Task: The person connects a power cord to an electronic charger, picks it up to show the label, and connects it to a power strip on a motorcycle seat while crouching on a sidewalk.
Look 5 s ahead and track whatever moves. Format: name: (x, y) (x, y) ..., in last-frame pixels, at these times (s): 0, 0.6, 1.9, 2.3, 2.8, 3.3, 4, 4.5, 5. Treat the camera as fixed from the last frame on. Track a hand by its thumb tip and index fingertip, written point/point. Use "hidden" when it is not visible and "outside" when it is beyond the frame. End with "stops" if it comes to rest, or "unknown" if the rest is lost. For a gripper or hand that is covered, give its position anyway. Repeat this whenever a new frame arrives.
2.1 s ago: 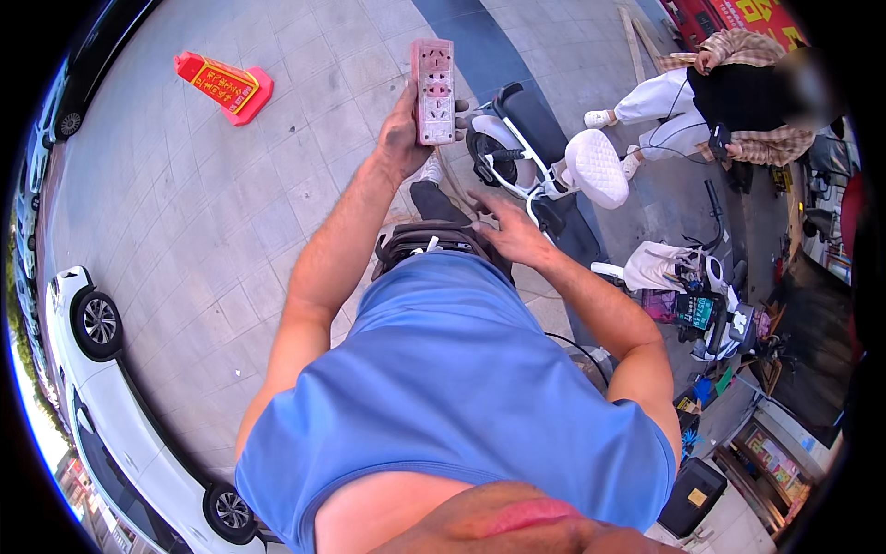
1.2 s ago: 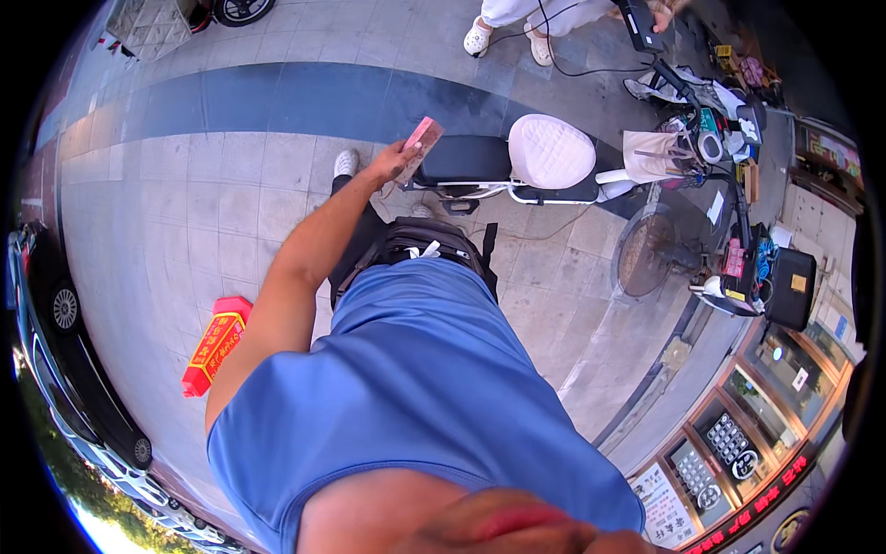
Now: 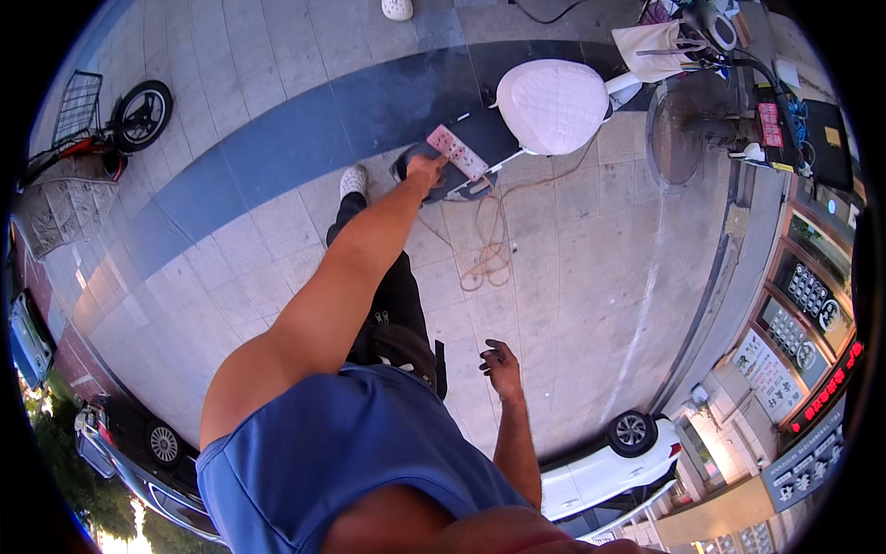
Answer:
black power cord with mains plug: hidden (478, 7) (481, 147) (490, 148) (495, 147) (493, 147) (506, 157) (515, 162) (515, 163)
black charging cable with connector: hidden hidden hidden (303, 1) (293, 11) (365, 19) (452, 125) (457, 145) (447, 140)
left hand: (448, 158)/(441, 165) (441, 9)/outside (420, 23)/(399, 8) outside (307, 3)/(298, 19) (357, 9)/(355, 24) (458, 125)/(456, 131) (464, 146)/(460, 157) (451, 137)/(456, 155)
right hand: (486, 354)/(487, 342) (471, 22)/(490, 15) (478, 150)/(490, 141) (485, 144)/(498, 142) (490, 145)/(502, 144) (487, 143)/(500, 143) (499, 149)/(508, 153) (511, 156)/(516, 160) (511, 156)/(515, 160)

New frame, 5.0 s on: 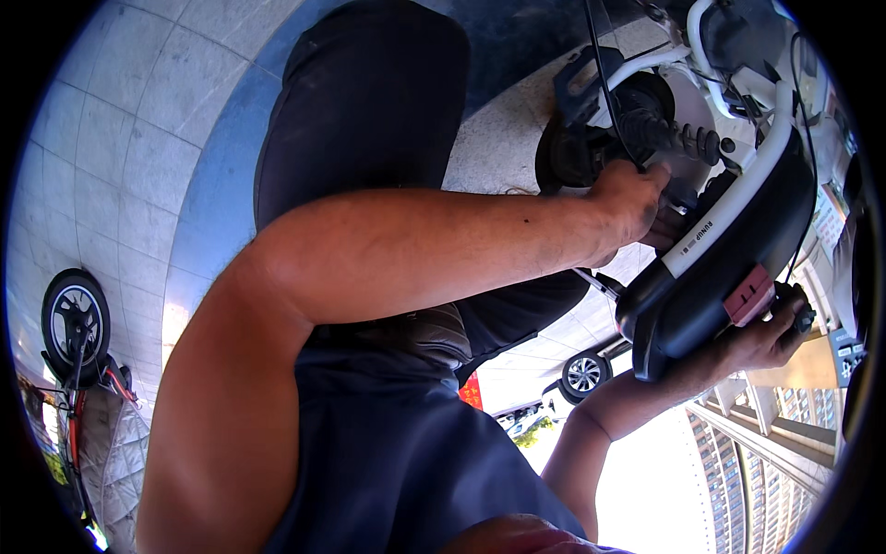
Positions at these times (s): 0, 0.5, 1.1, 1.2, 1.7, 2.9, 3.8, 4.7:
black power cord with mains plug: (800, 316) (800, 317) (800, 317) (802, 348) (800, 407) (812, 347) stops
black charging cable with connector: (662, 183) (660, 191) (664, 203) (660, 201) (661, 195) (657, 194) (681, 226) (681, 226)
left hand: (664, 167)/(666, 199) (676, 190)/(666, 200) (676, 209)/(655, 209) (670, 209)/(654, 206) (661, 179)/(647, 197) (647, 183)/(617, 201) unknown
right hand: (799, 301)/(794, 286) (798, 300)/(794, 286) (798, 309)/(804, 303) (795, 329)/(808, 327) (778, 325)/(787, 319) (785, 335)/(799, 321) (783, 334)/(806, 355) unknown

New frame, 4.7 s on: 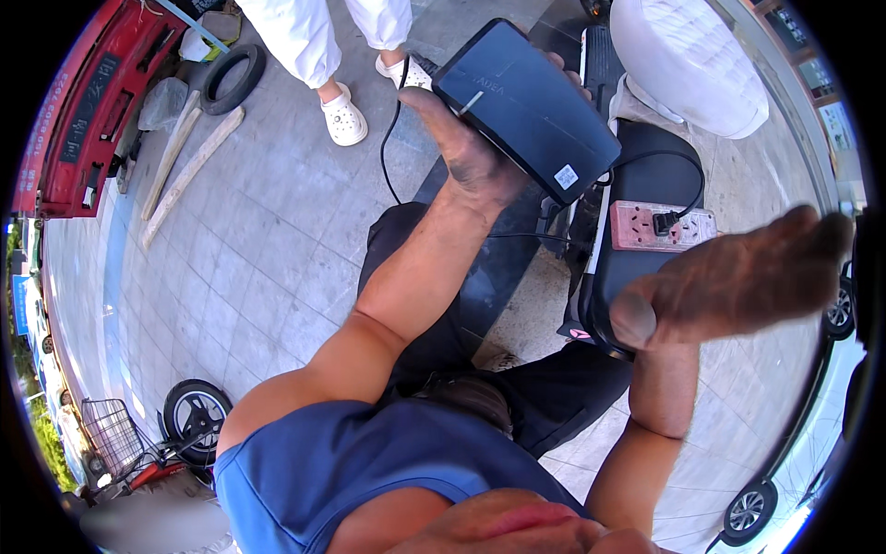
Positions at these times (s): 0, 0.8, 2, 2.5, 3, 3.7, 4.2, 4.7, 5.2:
black battery charger: (526, 111) (568, 101) (670, 140) (655, 145) (640, 142) (629, 117) (620, 112) (637, 146) (635, 151)
black charging cable with connector: (554, 238) (554, 238) (560, 232) (570, 234) (570, 237) (578, 241) (455, 178) stops
left hand: (380, 107)/(529, 38) (436, 74)/(540, 27) (559, 237)/(559, 229) (562, 240)/(565, 232) (569, 245)/(570, 234) (584, 248)/(579, 250) (588, 205)/(585, 198) (536, 137)/(631, 74) (517, 176)/(636, 93)
right hand: (528, 211)/(626, 75) (573, 177)/(629, 67) (663, 153)/(710, 74) (651, 157)/(690, 68) (643, 163)/(679, 69) (643, 163)/(685, 59) (616, 157)/(674, 67) (608, 189)/(642, 108) (605, 192)/(641, 104)

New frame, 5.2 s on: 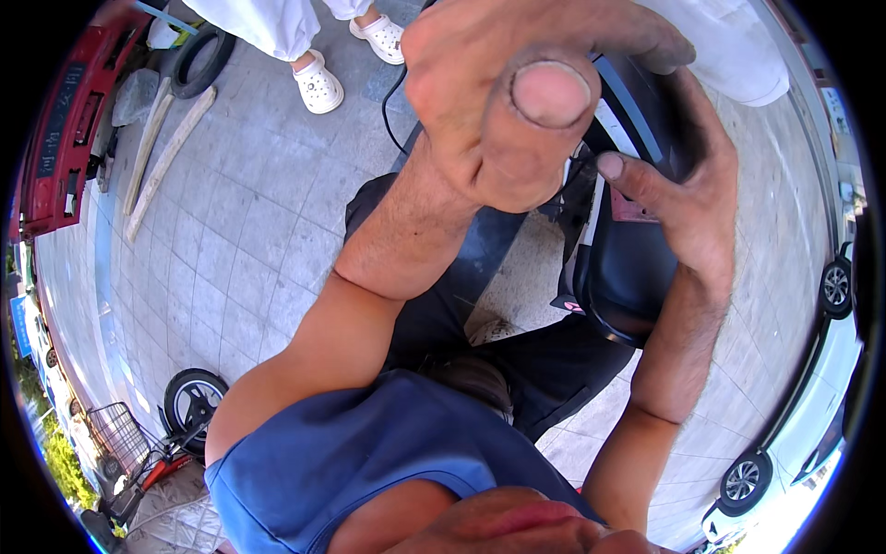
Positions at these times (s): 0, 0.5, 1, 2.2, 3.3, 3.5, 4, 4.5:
black battery charger: (641, 111) (632, 70) (621, 55) (591, 53) (653, 54) (647, 49) (649, 58) (712, 67)
black charging cable with connector: (417, 147) (417, 147) (557, 214) (555, 213) (543, 201) (543, 201) (482, 198) (526, 202)
left hand: (467, 160)/(650, 36) (497, 174)/(572, 107) (554, 227)/(558, 202) (549, 221)/(546, 215) (542, 93)/(553, 95) outside outside (436, 49)/(458, 54)
right hand: (604, 161)/(646, 56) (605, 141)/(670, 25) (625, 122)/(679, 15) (618, 119)/(642, 14) (660, 114)/(733, 25) (655, 121)/(719, 22) (683, 134)/(727, 34) (672, 105)/(777, 52)

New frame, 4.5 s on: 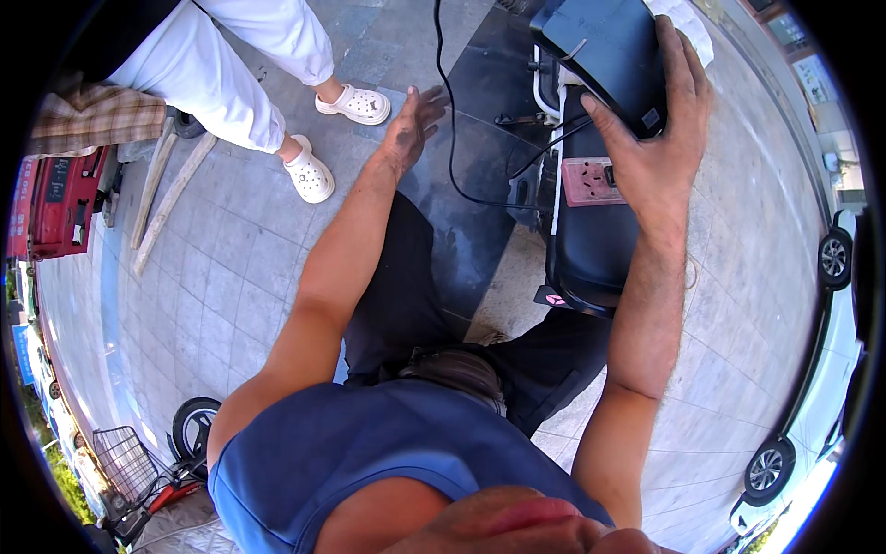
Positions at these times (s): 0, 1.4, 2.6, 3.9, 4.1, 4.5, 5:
black battery charger: (606, 55) (579, 53) (455, 92) (393, 78) (426, 98) (388, 93) (400, 95)
black power cord with mains plug: (606, 176) (606, 176) (606, 176) (561, 129) (591, 131) (636, 130) (669, 154)
left hand: (415, 86)/(435, 89) (415, 144)/(396, 132) (354, 108)/(475, 43) (309, 83)/(366, 33) (331, 80)/(424, 23) (292, 112)/(403, 28) (300, 118)/(401, 2)
right hand: (588, 95)/(651, 21) (596, 102)/(642, 15) (541, 143)/(606, 20) (539, 118)/(535, 100) (567, 126)/(563, 87) (659, 76)/(643, 77) (685, 88)/(721, 68)

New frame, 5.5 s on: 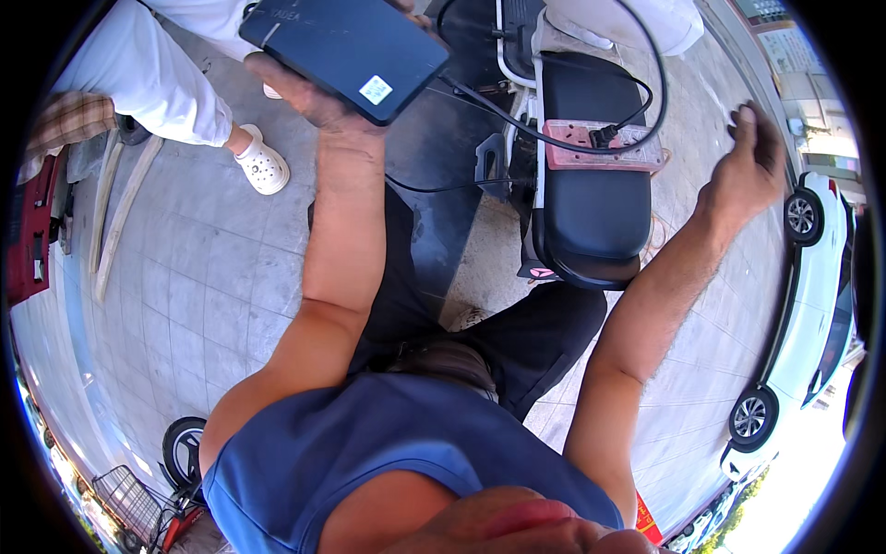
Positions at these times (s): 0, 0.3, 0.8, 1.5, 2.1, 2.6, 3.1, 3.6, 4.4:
black battery charger: (349, 47) (363, 55) (374, 57) (358, 43) (317, 57) (333, 50) (337, 37) (358, 44) (387, 45)
black charging cable with connector: (450, 187) (450, 187) (450, 187) (450, 187) (452, 248) (486, 184) (479, 190) (446, 254) (460, 201)
left hand: (232, 73)/outside (241, 77)/outside (271, 75)/outside (249, 65)/outside (211, 103)/outside (232, 99)/outside (221, 94)/outside (245, 97)/outside (260, 82)/outside
right hand: (735, 108)/(743, 103) (610, 79)/(619, 53) (699, 105)/(672, 82) (465, 232)/(469, 219) (490, 178)/(463, 180) (422, 253)/(433, 217) (482, 184)/(479, 172) (450, 290)/(429, 256) (438, 220)/(438, 207)

